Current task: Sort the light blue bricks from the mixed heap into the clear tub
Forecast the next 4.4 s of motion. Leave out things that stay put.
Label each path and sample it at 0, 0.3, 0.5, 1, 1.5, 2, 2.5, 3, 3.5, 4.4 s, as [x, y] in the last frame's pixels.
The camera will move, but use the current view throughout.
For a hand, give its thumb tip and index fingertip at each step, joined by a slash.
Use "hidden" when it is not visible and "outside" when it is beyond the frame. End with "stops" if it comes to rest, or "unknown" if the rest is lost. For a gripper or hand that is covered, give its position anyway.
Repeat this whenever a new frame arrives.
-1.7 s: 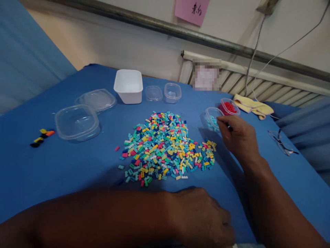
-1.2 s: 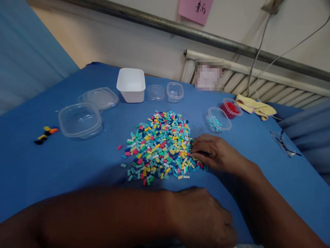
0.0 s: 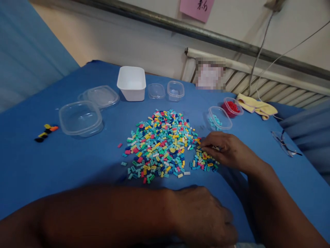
right hand: [204, 151]/[201, 151] [202, 153]/[199, 155] [198, 160]/[193, 160] [205, 157]/[199, 157] [202, 161]/[200, 164] [209, 150]/[207, 150] [201, 150]/[200, 153] [222, 118]/[221, 116] [195, 144]/[191, 143] [202, 147]/[196, 146]

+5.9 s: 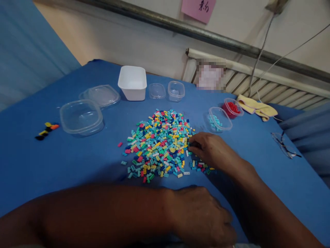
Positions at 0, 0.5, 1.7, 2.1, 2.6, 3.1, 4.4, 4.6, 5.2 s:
right hand: [192, 148]/[192, 150] [192, 149]/[191, 151] [206, 137]/[202, 135] [203, 156]/[199, 154] [199, 155]/[193, 153] [198, 154]/[196, 152] [203, 146]/[201, 146] [220, 122]/[219, 121] [201, 142]/[193, 142]

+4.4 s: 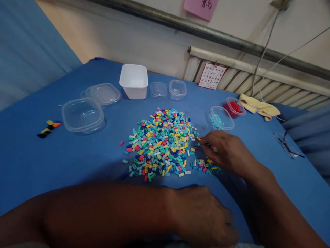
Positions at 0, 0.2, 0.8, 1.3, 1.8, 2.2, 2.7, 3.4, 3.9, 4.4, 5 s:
left hand: outside/[222, 240] outside/[222, 238] outside/[222, 240] [223, 247]/[222, 239] [225, 244]/[221, 236] [222, 242]/[222, 237] [224, 244]/[221, 236] [226, 247]/[222, 238] outside/[221, 238] outside/[220, 236] outside/[222, 239]
right hand: [205, 145]/[203, 146] [222, 121]/[221, 120] [203, 141]/[194, 141] [199, 143]/[193, 142] [195, 149]/[187, 144] [201, 145]/[201, 147] [197, 133]/[191, 131] [195, 138]/[190, 137] [198, 143]/[193, 143] [197, 144]/[196, 146] [219, 127]/[218, 122]

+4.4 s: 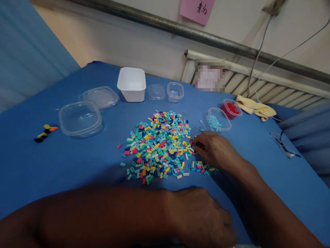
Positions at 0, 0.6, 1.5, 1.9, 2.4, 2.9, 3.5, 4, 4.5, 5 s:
heap of mixed colored bricks: [162, 146] [162, 146] [162, 146] [162, 146] [162, 146] [164, 146] [163, 147] [166, 140] [168, 139] [169, 138]
left hand: outside/[219, 239] outside/[222, 242] outside/[219, 239] outside/[220, 241] outside/[221, 240] outside/[222, 243] [230, 246]/[217, 232] [171, 190]/[180, 159] [186, 132]/[184, 120] [195, 150]/[193, 135]
right hand: [195, 146]/[194, 148] [217, 128]/[215, 124] [199, 133]/[192, 125] [204, 137]/[197, 135] [224, 122]/[221, 116] [178, 172]/[176, 168] [189, 160]/[189, 160] [194, 180]/[183, 158] [201, 172]/[192, 152] [203, 170]/[192, 153]

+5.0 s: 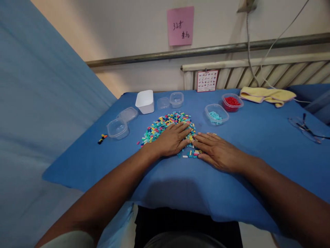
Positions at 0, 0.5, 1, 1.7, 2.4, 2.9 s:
left hand: [190, 141]/[192, 130] [192, 152]/[189, 134] [197, 158]/[194, 138] [183, 138]/[177, 125] [188, 134]/[187, 122] [193, 150]/[194, 143]
right hand: [198, 157]/[189, 144] [194, 162]/[188, 142] [195, 162]/[191, 139] [200, 159]/[195, 138] [207, 152]/[200, 144] [205, 145]/[198, 138]

